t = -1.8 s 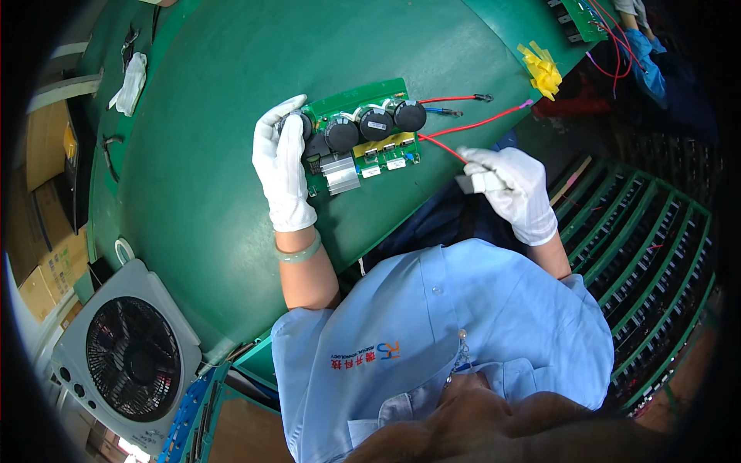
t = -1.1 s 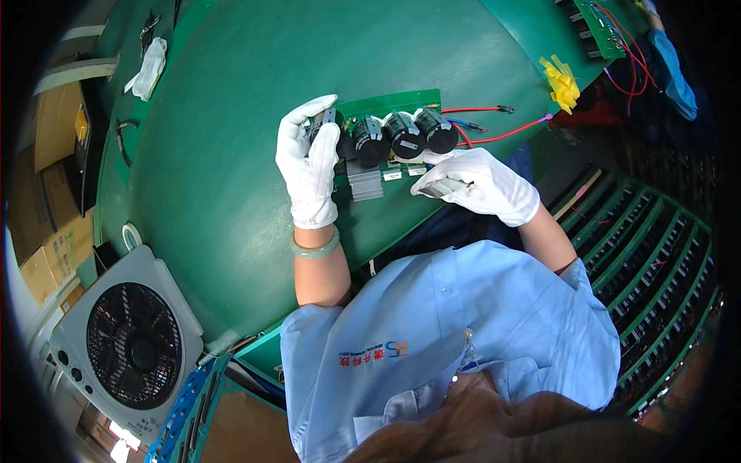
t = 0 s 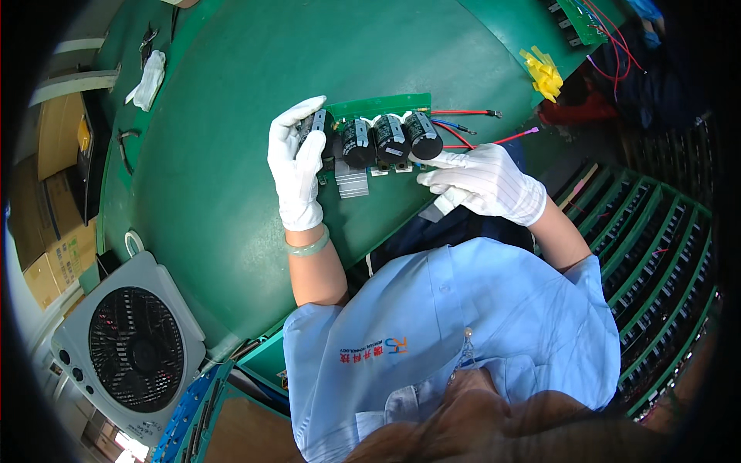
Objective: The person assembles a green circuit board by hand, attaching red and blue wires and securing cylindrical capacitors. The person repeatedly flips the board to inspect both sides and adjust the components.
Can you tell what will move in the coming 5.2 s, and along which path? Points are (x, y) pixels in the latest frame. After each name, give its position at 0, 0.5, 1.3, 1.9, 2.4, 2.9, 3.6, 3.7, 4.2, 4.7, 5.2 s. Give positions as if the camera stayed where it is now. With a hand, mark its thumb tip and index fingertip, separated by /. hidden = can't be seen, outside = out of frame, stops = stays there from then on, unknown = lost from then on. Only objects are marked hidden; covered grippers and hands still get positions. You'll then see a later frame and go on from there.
blade with white wrapped handle: (443, 205) (438, 219) (411, 215) (478, 183) hidden hidden hidden hidden hidden (558, 113) (468, 152)
strip of yellow tape: hidden hidden hidden (397, 146) (394, 142) (394, 143) (391, 142) (386, 177) (550, 75) hidden hidden
left hand: (318, 131)/(305, 107) (314, 125)/(307, 107) (309, 117)/(309, 104) (311, 112)/(308, 100) (307, 103)/(314, 96) (310, 105)/(314, 97) (318, 103)/(313, 96) (320, 105)/(315, 100) (317, 102)/(315, 97) (310, 107)/(314, 90) (299, 112)/(314, 113)
right hand: (450, 192)/(439, 182) (453, 203)/(448, 193) (427, 201)/(433, 198) (479, 179)/(464, 162) (460, 136)/(450, 117) (446, 131)/(447, 121) (424, 146)/(448, 141) (422, 196)/(452, 184) (562, 73)/(576, 99) (552, 110)/(545, 112) (446, 161)/(454, 148)

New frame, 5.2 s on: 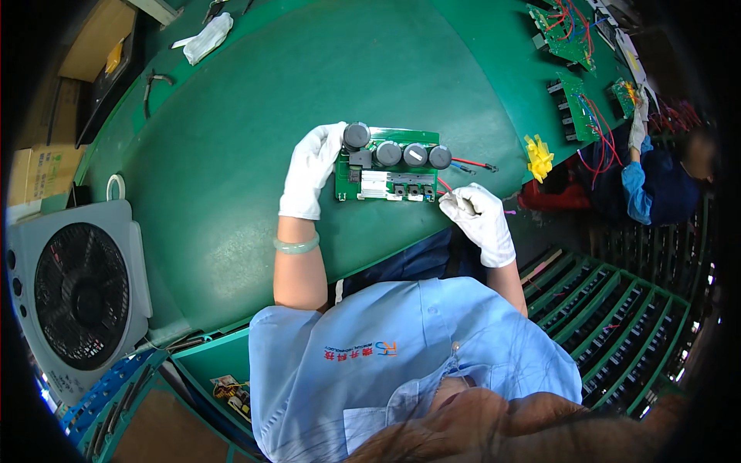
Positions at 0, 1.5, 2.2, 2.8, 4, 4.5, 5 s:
green circuit board with capacitors and wires: (388, 164) (390, 168) (389, 166) (385, 164) (393, 148) stops
blade with white wrapped handle: (464, 205) (422, 186) (439, 181) (464, 180) hidden hidden hidden
left hand: (340, 126)/(346, 134) (337, 124)/(349, 131) (339, 124)/(348, 130) (342, 129)/(347, 131) (348, 135)/(338, 105) (336, 113)/(334, 100) (355, 127)/(352, 106)
right hand: (444, 209)/(453, 199) (402, 197)/(425, 140) (427, 187)/(426, 140) (446, 199)/(459, 153) (470, 168)/(468, 140) (482, 181)/(481, 164) (448, 163)/(443, 144)

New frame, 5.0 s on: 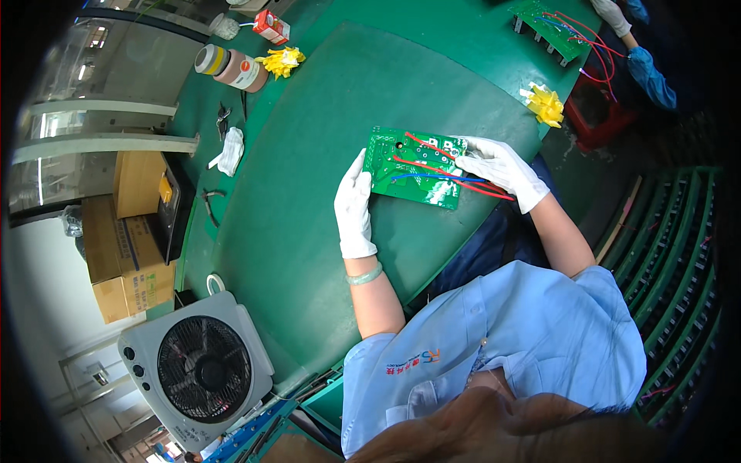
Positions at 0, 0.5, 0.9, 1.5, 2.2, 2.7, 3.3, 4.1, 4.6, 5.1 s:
green circuit board with capacitors and wires: (415, 169) (425, 175) (424, 177) (429, 178) (432, 180) (430, 173) (434, 169) (432, 173) (435, 174) (438, 169)
blade with white wrapped handle: hidden (493, 149) (493, 150) (490, 150) (495, 150) hidden hidden (464, 164) (462, 169) (533, 135)
left hand: (368, 173)/(362, 154) (373, 189)/(360, 160) (373, 193)/(363, 164) (380, 196)/(366, 164) (385, 205)/(372, 169) (386, 191)/(370, 163) (392, 189)/(381, 161) (395, 192)/(386, 161) stops
right hand: (460, 161)/(451, 146) (479, 162)/(467, 149) (478, 164)/(467, 150) (477, 163)/(461, 149) (481, 163)/(464, 149) (500, 131)/(496, 111) (516, 122)/(505, 119) (463, 172)/(452, 159) (464, 176)/(449, 162) (527, 137)/(522, 133)

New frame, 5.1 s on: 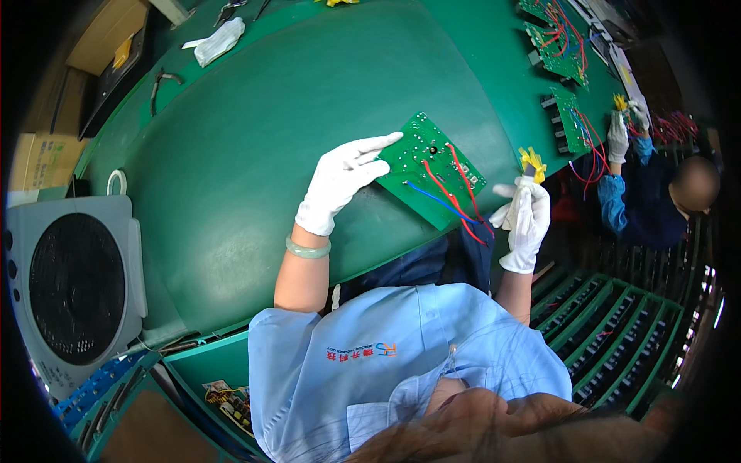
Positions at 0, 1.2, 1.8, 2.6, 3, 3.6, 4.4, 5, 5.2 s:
green circuit board with capacitors and wires: (431, 170) (520, 215) (571, 258) (572, 254) (570, 249) (403, 174) stops
blade with white wrapped handle: (526, 189) (565, 254) (587, 321) (593, 314) (597, 305) (477, 162) (489, 158) stops
left hand: (386, 169)/(389, 138) (306, 178)/(291, 144) (437, 121)/(444, 87) (479, 109)/(485, 79) (492, 299)/(505, 288) (352, 124)/(361, 120) (363, 142)/(365, 134) stops
right hand: (523, 187)/(516, 182) (551, 243)/(548, 228) (584, 304)/(589, 288) (589, 302)/(592, 285) (593, 294)/(596, 274) (460, 174)/(448, 159) (475, 164)/(461, 159) stops

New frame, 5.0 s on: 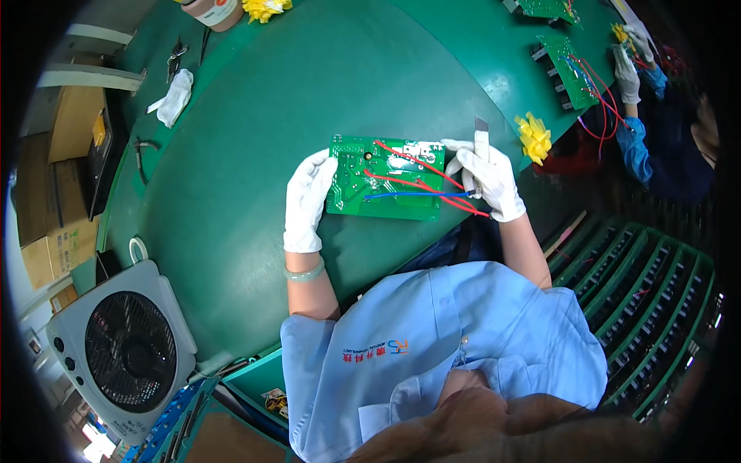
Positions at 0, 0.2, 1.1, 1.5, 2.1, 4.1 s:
green circuit board with capacitors and wires: (384, 178) (385, 179) (392, 191) (393, 185) (392, 185) (384, 164)
left hand: (332, 162)/(333, 152) (332, 162)/(334, 152) (329, 180)/(342, 163) (333, 171)/(344, 155) (326, 170)/(338, 152) (322, 151)/(330, 136)

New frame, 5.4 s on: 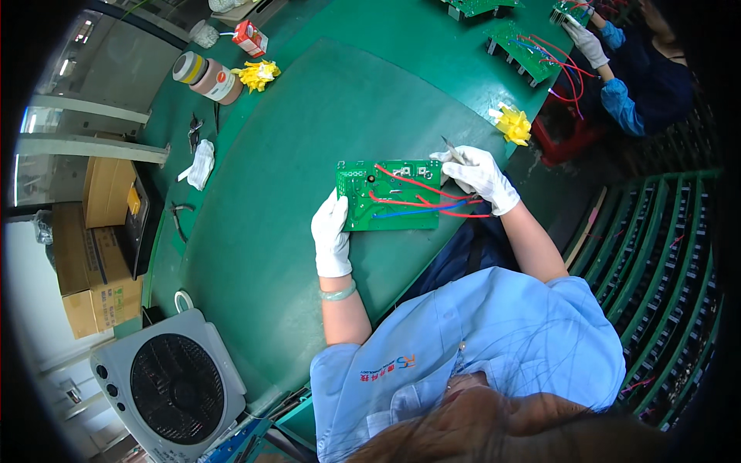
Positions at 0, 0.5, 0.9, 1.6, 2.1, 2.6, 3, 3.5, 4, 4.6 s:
blade with white wrapped handle: (455, 153) (460, 147) (461, 149) (453, 196) (441, 198) (458, 197) (431, 229) (438, 216) (458, 205) (465, 218)
right hand: (445, 166)/(437, 161) (450, 162)/(443, 165) (450, 161)/(442, 164) (440, 207)/(445, 208) (430, 210)/(442, 203) (452, 214)/(449, 197) (439, 241)/(442, 216) (433, 221)/(431, 203) (440, 217)/(447, 203) (448, 228)/(461, 222)

